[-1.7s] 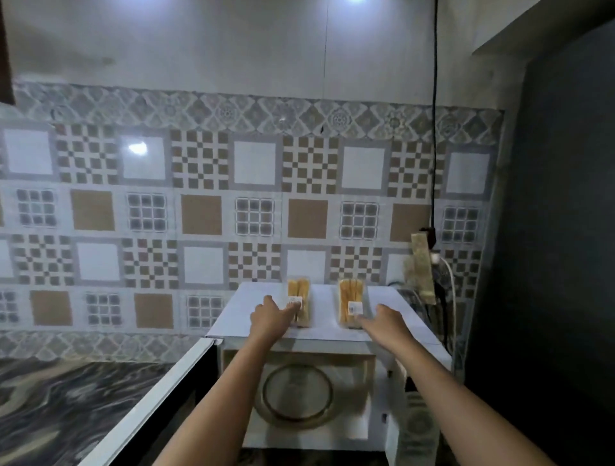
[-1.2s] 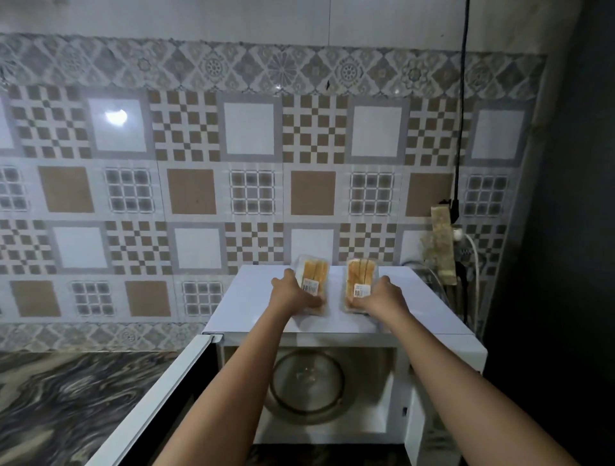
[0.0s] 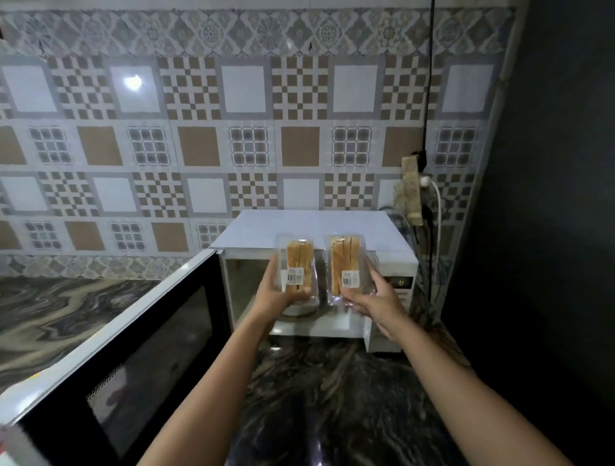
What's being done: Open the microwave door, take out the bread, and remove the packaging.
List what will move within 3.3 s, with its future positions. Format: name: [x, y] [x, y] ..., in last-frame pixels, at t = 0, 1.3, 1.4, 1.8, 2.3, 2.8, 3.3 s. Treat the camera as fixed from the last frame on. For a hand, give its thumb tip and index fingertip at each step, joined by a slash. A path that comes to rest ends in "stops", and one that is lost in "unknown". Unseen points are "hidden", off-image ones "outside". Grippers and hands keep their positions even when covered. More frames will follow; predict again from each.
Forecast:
clear plastic sandwich container: [297, 271] [310, 415] stops
clear plastic sandwich container: [347, 268] [376, 412] [378, 414] [376, 405] stops
triangular bread sandwich: [299, 266] [313, 414] stops
triangular bread sandwich: [345, 264] [376, 410] [378, 411] [376, 403] stops
left hand: [311, 297]/[291, 258] [322, 448]/[294, 402] [315, 446]/[292, 406] [291, 450]/[287, 439] outside/[284, 442] outside/[292, 455] outside/[299, 464]
right hand: [341, 295]/[361, 259] [382, 436]/[388, 411] [385, 422]/[397, 389] [330, 416]/[324, 401] [310, 459]/outside [322, 445]/[313, 463] [326, 445]/[317, 460]

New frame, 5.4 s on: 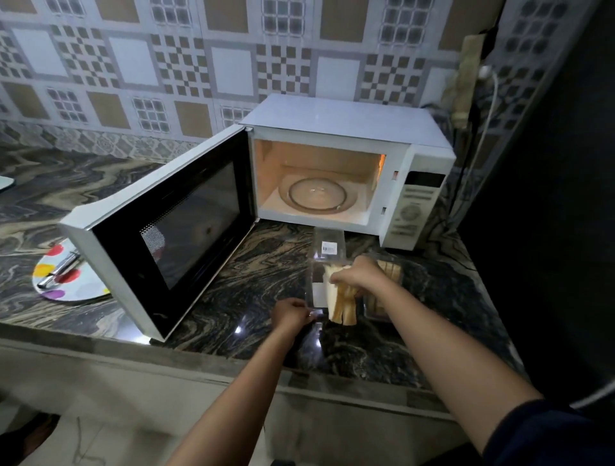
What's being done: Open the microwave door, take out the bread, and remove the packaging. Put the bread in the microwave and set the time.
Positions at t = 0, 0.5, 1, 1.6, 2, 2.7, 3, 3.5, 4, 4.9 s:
clear plastic sandwich container: [386, 281] [386, 281] [386, 281] [386, 281] [386, 281] [386, 281] [386, 281] [386, 281] [386, 281] [382, 298]
triangular bread sandwich: [340, 293] [386, 299] [376, 237] [338, 198] [338, 199] [337, 185] stops
left hand: [313, 316]/[313, 308] [308, 313]/[307, 309] [291, 295]/[294, 292] [295, 240]/[292, 227] [296, 241]/[293, 228] [296, 250]/[292, 242] [296, 248]/[293, 237] [288, 266]/[283, 253] [300, 329]/[286, 311] [381, 339]/[376, 333]
right hand: [328, 278]/[346, 275] [378, 280]/[399, 276] [372, 220]/[402, 213] [331, 179]/[352, 177] [324, 188]/[353, 175] [328, 183]/[336, 178] [328, 189]/[339, 181] [351, 212]/[357, 200] [391, 309]/[389, 304] [393, 327]/[391, 332]

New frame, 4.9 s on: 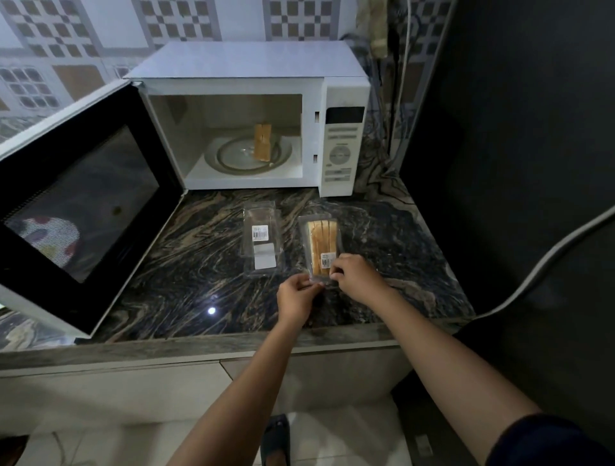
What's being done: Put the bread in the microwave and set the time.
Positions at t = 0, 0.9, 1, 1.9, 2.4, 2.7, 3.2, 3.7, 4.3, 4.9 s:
clear plastic sandwich container: [322, 247] [324, 241] [323, 240] [331, 236] [329, 236] [331, 232] [335, 229] [329, 237] [327, 245] [327, 245]
triangular bread sandwich: [323, 246] [323, 246] [323, 246] [322, 248] [322, 248] [323, 245] [336, 249] [381, 272] [386, 243] [272, 170]
left hand: [324, 286]/[318, 281] [322, 284]/[318, 281] [322, 285]/[317, 279] [322, 282]/[319, 276] [324, 281]/[321, 276] [324, 283]/[320, 277] [327, 277]/[321, 272] [320, 281]/[320, 274] [274, 314]/[262, 298] [216, 253]/[209, 235]
right hand: [333, 273]/[332, 278] [343, 197]/[350, 199] [343, 203]/[345, 207] [302, 219]/[321, 223] [301, 225]/[325, 224] [306, 222]/[328, 220] [314, 229]/[334, 224] [361, 250]/[381, 253] [368, 219]/[391, 222] [252, 146]/[277, 143]

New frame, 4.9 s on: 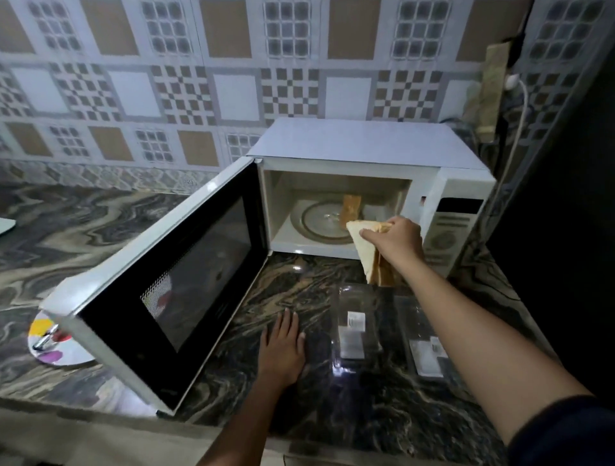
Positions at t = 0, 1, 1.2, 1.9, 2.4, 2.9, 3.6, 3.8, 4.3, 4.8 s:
triangular bread sandwich: [373, 252] [332, 223] [326, 218] [324, 209] stops
left hand: [301, 329]/[293, 306] [315, 293]/[309, 283] [316, 288]/[310, 274] [315, 287]/[310, 272] [316, 288]/[310, 272] [315, 284]/[309, 265] [309, 304]/[303, 284] [313, 328]/[300, 313] [335, 329]/[339, 345] [335, 361]/[339, 360]

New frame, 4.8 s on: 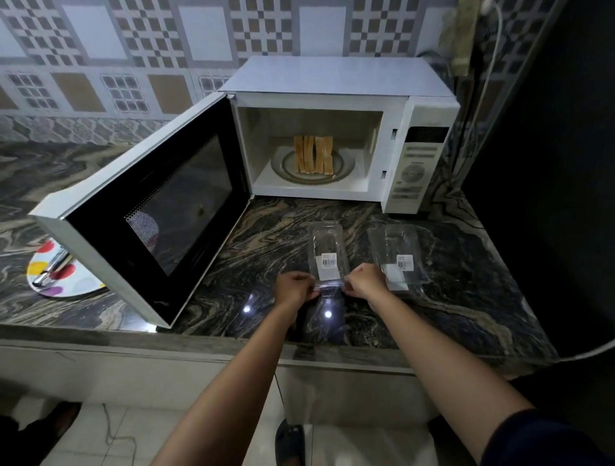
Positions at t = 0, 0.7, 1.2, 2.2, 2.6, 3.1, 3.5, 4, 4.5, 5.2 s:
clear plastic sandwich container: [328, 258] [324, 259] [321, 257] [323, 258] [323, 258] [323, 258] [324, 249] [324, 251] [321, 237] [298, 54]
clear plastic sandwich container: [398, 258] [398, 258] [398, 258] [393, 267] [392, 266] [390, 267] [385, 257] [386, 257] [395, 233] [380, 56]
left hand: [313, 283]/[316, 281] [310, 290]/[311, 285] [300, 267]/[298, 268] [378, 298]/[381, 296] [379, 297]/[376, 295] [332, 250]/[298, 237] [350, 263]/[311, 243] [342, 281]/[310, 239] [342, 263]/[306, 213] [317, 70]/[289, 49]
right hand: [345, 286]/[345, 285] [348, 283]/[346, 280] [344, 267]/[346, 271] [415, 302]/[415, 299] [418, 302]/[415, 303] [392, 266]/[424, 256] [369, 270]/[402, 257] [370, 283]/[399, 252] [382, 261]/[413, 217] [364, 87]/[384, 57]

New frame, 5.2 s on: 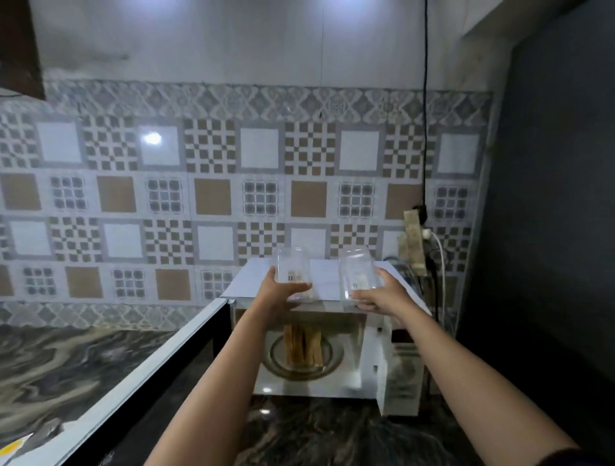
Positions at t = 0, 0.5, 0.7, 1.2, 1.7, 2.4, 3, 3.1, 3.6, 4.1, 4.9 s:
clear plastic sandwich container: [294, 275] [298, 261] stops
clear plastic sandwich container: [358, 276] [337, 264] stops
microwave door with dark window: [154, 408] [154, 408] [154, 408] [154, 408] [154, 408] [168, 427] [197, 437] [219, 430] [283, 379] [289, 358] [280, 354]
left hand: [310, 288]/[285, 267] [308, 273]/[298, 265] [306, 271]/[285, 264] [302, 269]/[280, 266] [288, 283]/[266, 280] outside outside outside [371, 415]/[373, 417] [380, 366]/[378, 387] [376, 367]/[373, 381]
right hand: [349, 299]/[361, 273] [332, 275]/[347, 263] [334, 273]/[348, 268] [338, 273]/[352, 270] [354, 285]/[361, 292] [116, 387]/[126, 375] outside outside/[195, 464] [361, 380]/[363, 346] [375, 331]/[391, 295] [374, 320]/[389, 292]

